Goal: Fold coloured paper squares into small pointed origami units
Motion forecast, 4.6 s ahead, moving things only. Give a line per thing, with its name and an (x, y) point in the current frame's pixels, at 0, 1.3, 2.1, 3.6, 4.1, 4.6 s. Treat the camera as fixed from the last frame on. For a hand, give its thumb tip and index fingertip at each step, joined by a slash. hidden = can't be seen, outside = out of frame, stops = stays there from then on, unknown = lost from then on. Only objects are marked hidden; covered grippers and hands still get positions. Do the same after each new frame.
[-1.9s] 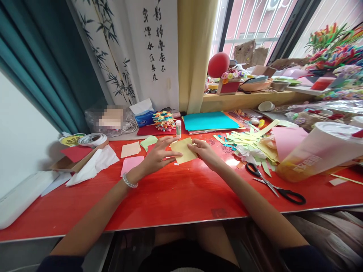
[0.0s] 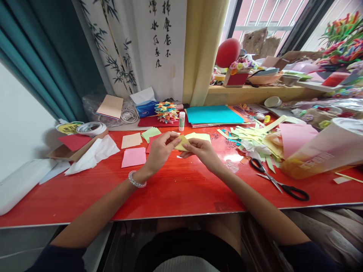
yellow paper square: (183, 144) (183, 137) (174, 135) (181, 134) (180, 136) (179, 143)
left hand: (182, 138)/(181, 139) (181, 138)/(181, 145) (174, 137)/(174, 144) (175, 140)/(173, 145) (172, 132)/(174, 140) (173, 138)/(174, 136)
right hand: (183, 144)/(181, 146) (183, 142)/(185, 151) (203, 131)/(203, 135) (193, 134)/(191, 144) (191, 134)/(192, 147) (183, 144)/(185, 152)

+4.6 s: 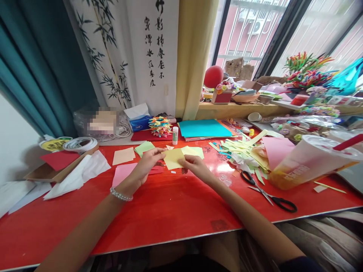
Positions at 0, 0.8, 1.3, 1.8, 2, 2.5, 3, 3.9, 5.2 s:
yellow paper square: (174, 159) (182, 158) (178, 155) (176, 158) (175, 158) (177, 166) (177, 167) (178, 167) (181, 165)
left hand: (168, 153)/(169, 151) (174, 157)/(177, 150) (173, 155)/(176, 152) (174, 155)/(177, 151) (170, 158)/(177, 151) (178, 156)/(179, 156) (177, 156)/(177, 156) (177, 157)/(175, 163) (176, 154)/(176, 159)
right hand: (178, 160)/(180, 167) (186, 153)/(181, 153) (183, 154)/(180, 154) (189, 147)/(182, 147) (184, 149)/(179, 151) (183, 156)/(177, 147) (180, 157)/(184, 165) (179, 159)/(184, 167) (181, 156)/(186, 165)

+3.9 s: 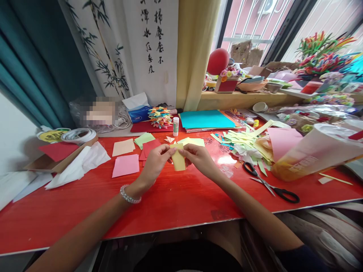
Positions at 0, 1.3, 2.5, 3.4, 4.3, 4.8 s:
yellow paper square: (178, 159) (181, 157) (182, 153) (178, 161) (186, 161) (182, 153)
left hand: (176, 148)/(175, 155) (175, 146)/(175, 151) (184, 158)/(181, 164) (176, 150)/(174, 156) (185, 161)/(182, 167) (179, 156)/(177, 162)

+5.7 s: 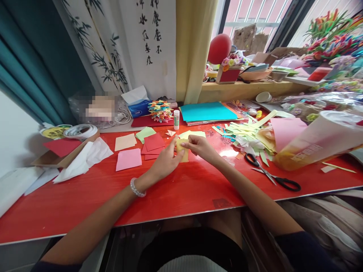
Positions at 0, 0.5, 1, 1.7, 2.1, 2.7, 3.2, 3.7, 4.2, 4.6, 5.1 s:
left hand: (184, 151)/(184, 141) (180, 155)/(181, 156) (177, 142)/(179, 135) (177, 136)/(181, 137) (177, 143)/(178, 134) (178, 145)/(185, 140) (183, 147)/(187, 143) (183, 146)/(184, 151) (181, 141)/(182, 145) (182, 143)/(181, 147) (185, 149)/(184, 152)
right hand: (179, 142)/(193, 147) (180, 142)/(197, 146) (184, 139)/(182, 143) (186, 139)/(186, 145) (185, 137)/(186, 144) (186, 136)/(184, 143) (184, 138)/(185, 144) (183, 140)/(184, 145) (183, 140)/(182, 141) (182, 141)/(181, 142) (183, 140)/(185, 144)

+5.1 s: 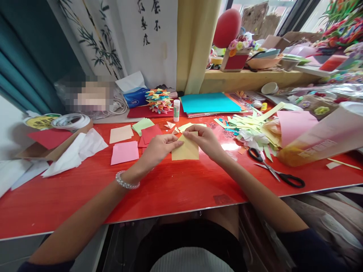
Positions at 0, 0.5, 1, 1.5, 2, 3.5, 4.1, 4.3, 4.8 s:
yellow paper square: (185, 148) (181, 145) (182, 144) (181, 144) (179, 147) (182, 158) (183, 158) (182, 150) (183, 152)
left hand: (186, 142)/(184, 146) (181, 133)/(182, 136) (179, 133)/(180, 137) (179, 132)/(180, 136) (181, 136)/(181, 140) (183, 143)/(181, 145) (183, 140)/(181, 145) (183, 143)/(181, 144) (184, 147)/(180, 152)
right hand: (183, 132)/(186, 137) (187, 131)/(183, 131) (187, 132)/(185, 122) (186, 131)/(177, 132) (182, 139)/(178, 141) (180, 149)/(183, 152) (181, 149)/(182, 151) (182, 141)/(185, 146) (182, 144)/(185, 148)

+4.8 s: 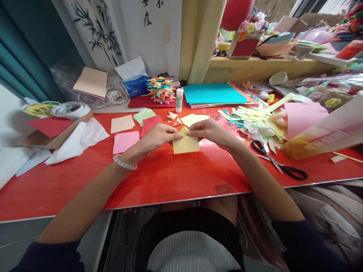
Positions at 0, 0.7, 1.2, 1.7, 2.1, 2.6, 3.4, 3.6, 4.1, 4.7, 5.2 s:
yellow paper square: (185, 142) (185, 144) (186, 146) (181, 145) (184, 144) (173, 128) (184, 117) (184, 118) (185, 121) (186, 123) (184, 125)
left hand: (187, 137)/(183, 142) (187, 139)/(181, 144) (187, 137)/(184, 138) (184, 127)/(180, 131) (186, 129)/(181, 133) (170, 117)/(167, 121) (179, 122)/(176, 126) (179, 123)/(174, 126) (178, 120)/(178, 124) (184, 126)/(180, 132) (185, 128)/(181, 130)
right hand: (185, 134)/(187, 138) (184, 136)/(187, 139) (181, 136)/(192, 141) (179, 137)/(189, 143) (186, 137)/(187, 143) (190, 143)/(190, 147) (187, 119)/(188, 129) (183, 123)/(185, 129) (182, 126)/(186, 132) (182, 128)/(184, 133) (181, 130)/(184, 134)

